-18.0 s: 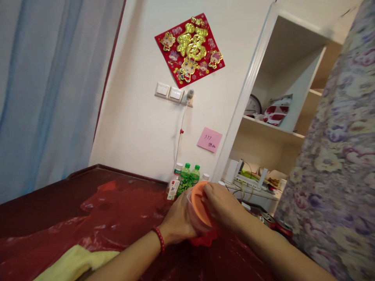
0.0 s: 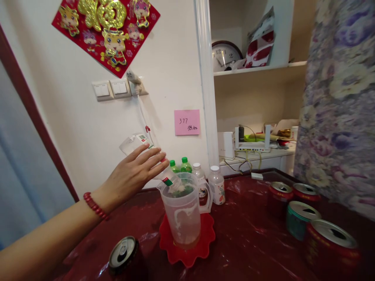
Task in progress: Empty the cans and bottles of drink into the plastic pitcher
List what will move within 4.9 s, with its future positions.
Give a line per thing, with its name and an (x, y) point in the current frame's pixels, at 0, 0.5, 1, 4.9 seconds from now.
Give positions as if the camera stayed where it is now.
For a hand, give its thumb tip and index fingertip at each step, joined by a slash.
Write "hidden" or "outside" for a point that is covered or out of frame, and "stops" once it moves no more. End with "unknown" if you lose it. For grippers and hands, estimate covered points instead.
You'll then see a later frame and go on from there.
clear bottle with green and white label: (149, 160) (151, 161) (151, 185) (127, 186)
white bottle cap: hidden hidden (209, 237) (133, 170)
left hand: (151, 164)/(168, 162) (149, 166)/(168, 161) (154, 196)/(157, 169) (178, 180)/(175, 171)

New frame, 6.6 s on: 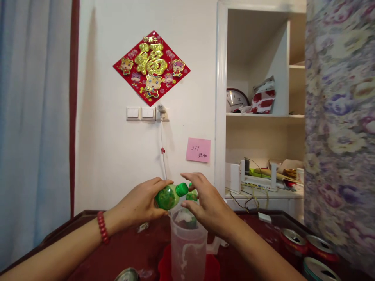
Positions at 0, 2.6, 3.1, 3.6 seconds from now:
green drink bottle: (166, 197) (170, 173) (171, 177) (178, 196)
left hand: (167, 211)/(176, 185) (172, 197)/(202, 196) (174, 199)/(201, 199) (180, 208)/(185, 186)

